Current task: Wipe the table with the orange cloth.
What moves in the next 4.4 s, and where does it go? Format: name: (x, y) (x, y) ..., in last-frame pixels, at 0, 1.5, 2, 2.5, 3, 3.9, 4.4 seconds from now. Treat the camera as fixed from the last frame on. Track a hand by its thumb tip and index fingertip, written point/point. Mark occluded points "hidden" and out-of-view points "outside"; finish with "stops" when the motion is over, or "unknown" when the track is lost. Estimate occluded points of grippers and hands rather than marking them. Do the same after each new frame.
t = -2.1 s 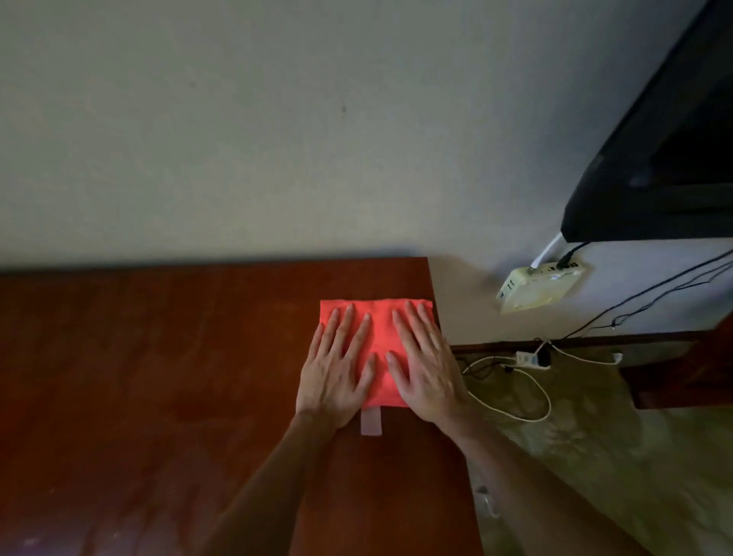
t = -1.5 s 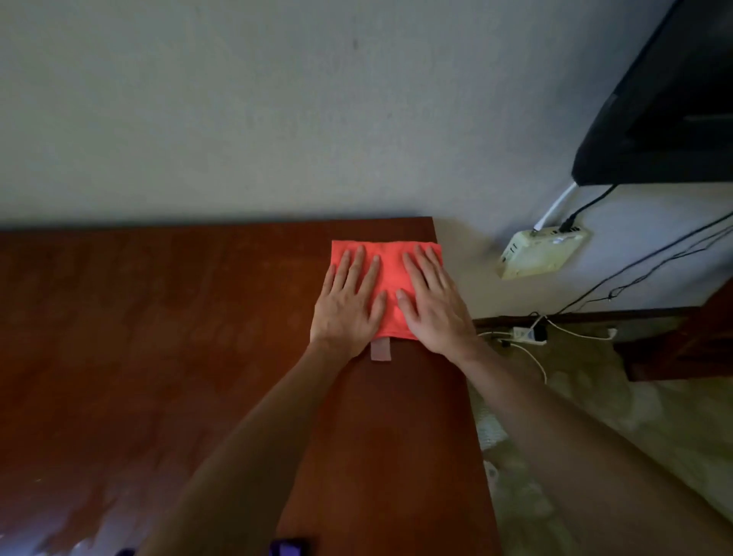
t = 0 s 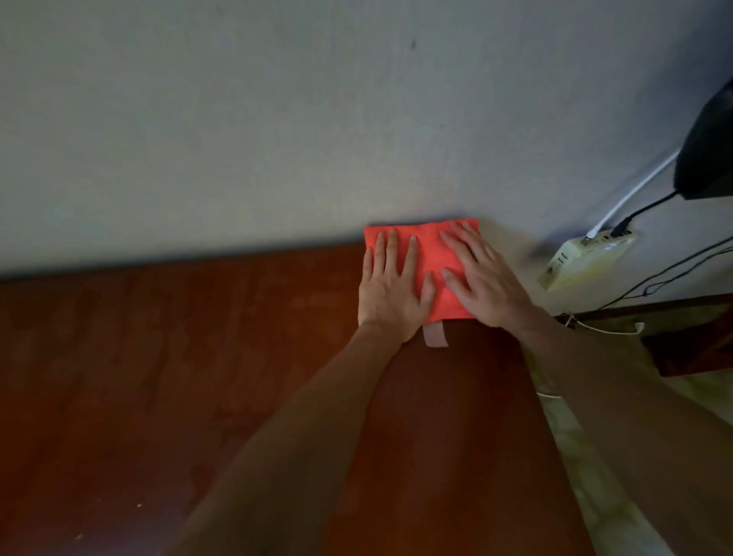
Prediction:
orange cloth: (428, 268) (286, 352) (272, 295) outside (163, 526) (116, 392) outside
left hand: (428, 276)/(408, 243) (274, 361)/(266, 313) (259, 304)/(254, 265) outside/(144, 499) (144, 534)/(134, 464) (96, 406)/(103, 353) outside
right hand: (443, 269)/(449, 233) (295, 355)/(306, 307) (281, 301)/(297, 264) outside/(205, 487) (176, 525)/(196, 455) (121, 404)/(153, 351) outside

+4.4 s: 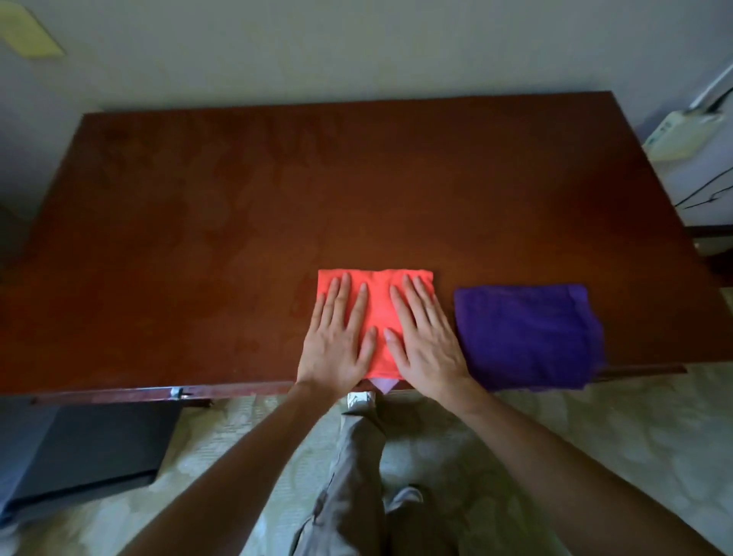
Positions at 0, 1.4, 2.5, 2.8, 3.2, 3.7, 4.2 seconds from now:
orange cloth: (377, 323) (327, 126) (257, 333) (253, 265) (252, 159) (241, 148) (168, 312)
left hand: (371, 326)/(359, 285) (319, 123)/(314, 106) (253, 333)/(246, 292) (247, 267)/(242, 233) (244, 160)/(243, 137) (227, 147)/(229, 126) (158, 315)/(156, 277)
right hand: (389, 327)/(400, 286) (335, 125)/(347, 106) (270, 335)/(286, 294) (263, 267)/(278, 233) (257, 159)/(271, 136) (244, 152)/(259, 132) (176, 316)/(190, 277)

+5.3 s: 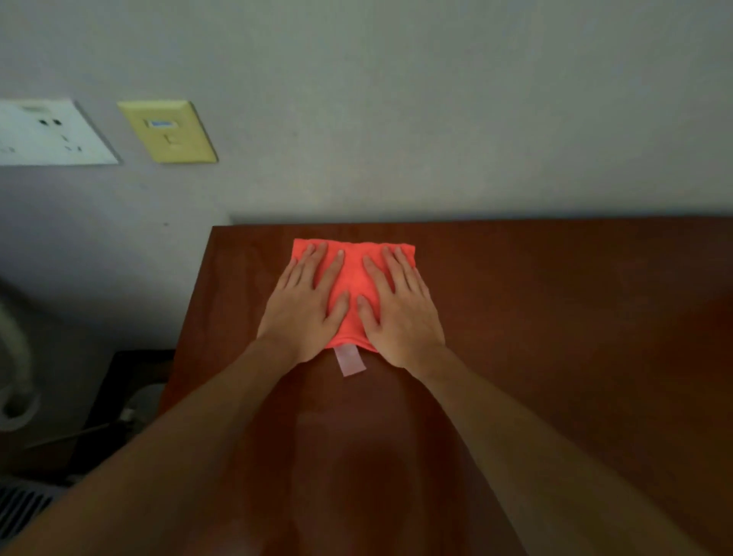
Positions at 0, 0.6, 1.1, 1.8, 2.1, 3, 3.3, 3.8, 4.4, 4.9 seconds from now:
orange cloth: (353, 293) (337, 314) outside (265, 391) (273, 276) outside outside outside outside outside
left hand: (342, 294)/(334, 256) (329, 315)/(319, 275) outside (255, 394)/(248, 337) (260, 280)/(258, 247) outside/(173, 494) outside outside outside outside
right hand: (363, 295)/(371, 259) (351, 320)/(361, 282) outside (273, 397)/(291, 343) (274, 281)/(292, 247) outside/(231, 496) outside outside outside outside

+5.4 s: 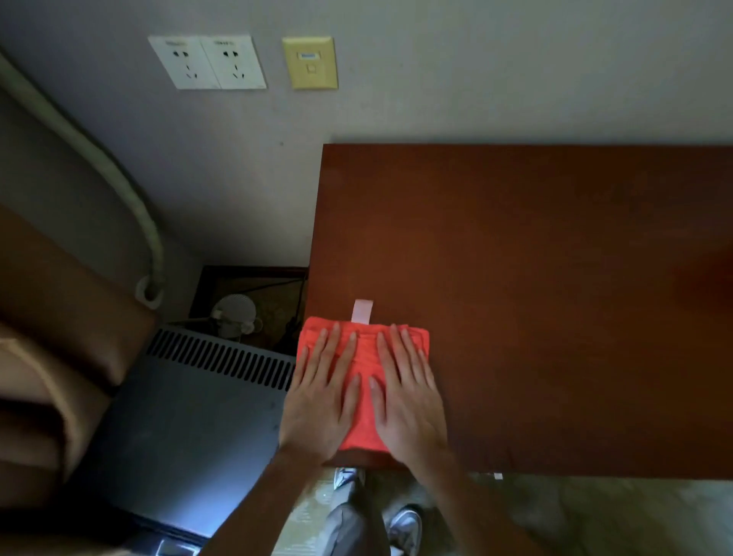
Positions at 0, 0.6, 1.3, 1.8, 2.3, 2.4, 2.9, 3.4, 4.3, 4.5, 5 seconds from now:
orange cloth: (363, 385) (372, 183) (384, 252) (420, 431) (442, 287) (446, 246) (456, 174) (499, 307) (559, 290) (551, 222) (550, 184)
left hand: (354, 376)/(348, 336) (364, 177)/(361, 156) (380, 246)/(373, 214) (418, 429)/(408, 383) (439, 280)/(431, 247) (443, 240)/(435, 211) (457, 167)/(445, 145) (497, 302)/(484, 266) (559, 283)/(546, 249) (553, 214)/(539, 187) (551, 178)/(539, 153)
right hand: (373, 372)/(384, 335) (378, 176)/(390, 157) (391, 251)/(403, 224) (435, 426)/(448, 384) (454, 280)/(462, 250) (457, 240)/(465, 213) (468, 169)/(471, 149) (513, 303)/(517, 270) (576, 284)/(575, 253) (567, 216)/(567, 190) (568, 180)/(564, 161)

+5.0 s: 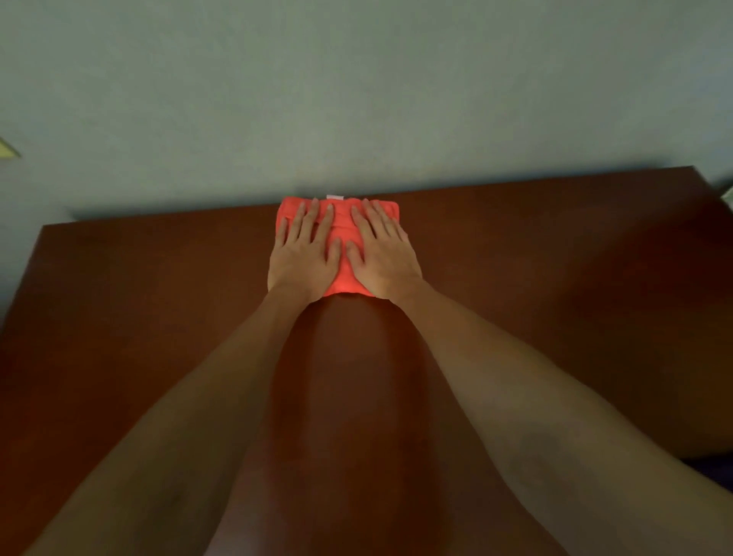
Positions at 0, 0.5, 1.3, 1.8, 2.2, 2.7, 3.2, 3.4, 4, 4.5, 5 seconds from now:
orange cloth: (341, 245) (426, 414) (527, 508) (498, 253) (509, 221) (615, 329) (641, 331) (621, 264) (619, 211) outside outside
left hand: (335, 240)/(326, 208) (421, 408)/(404, 357) (518, 499)/(490, 439) (500, 245)/(479, 217) (514, 214)/(491, 187) (625, 325)/(588, 285) (642, 324)/(615, 286) (629, 256)/(602, 225) (625, 206)/(605, 178) outside/(728, 291) outside
right hand: (351, 241)/(358, 214) (445, 408)/(448, 359) (543, 491)/(532, 429) (515, 242)/(504, 214) (528, 216)/(517, 189) (633, 323)/(618, 282) (657, 321)/(645, 282) (639, 256)/(629, 224) (644, 207)/(628, 181) outside outside

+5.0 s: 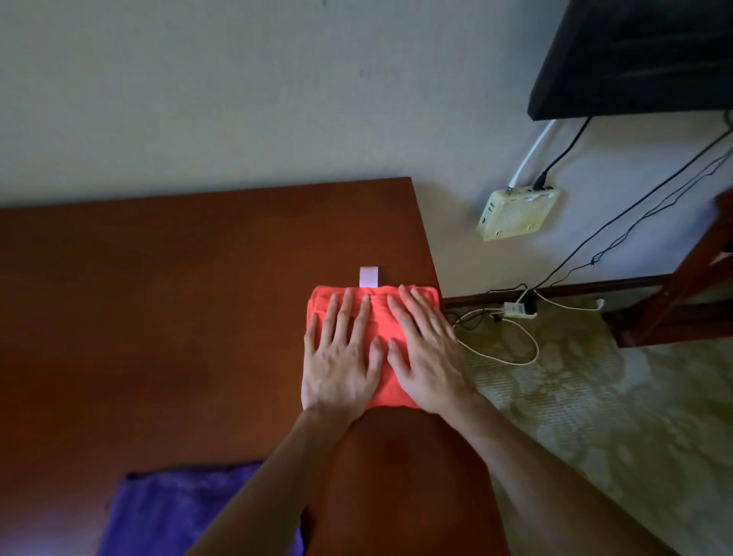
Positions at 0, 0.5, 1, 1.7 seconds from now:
orange cloth: (378, 345) (379, 216) (375, 266) (393, 475)
left hand: (377, 337)/(363, 297) (376, 208)/(367, 183) (373, 258)/(361, 226) (390, 473)/(370, 419)
right hand: (391, 337)/(396, 295) (388, 210)/(393, 184) (388, 262)/(393, 232) (414, 466)/(415, 412)

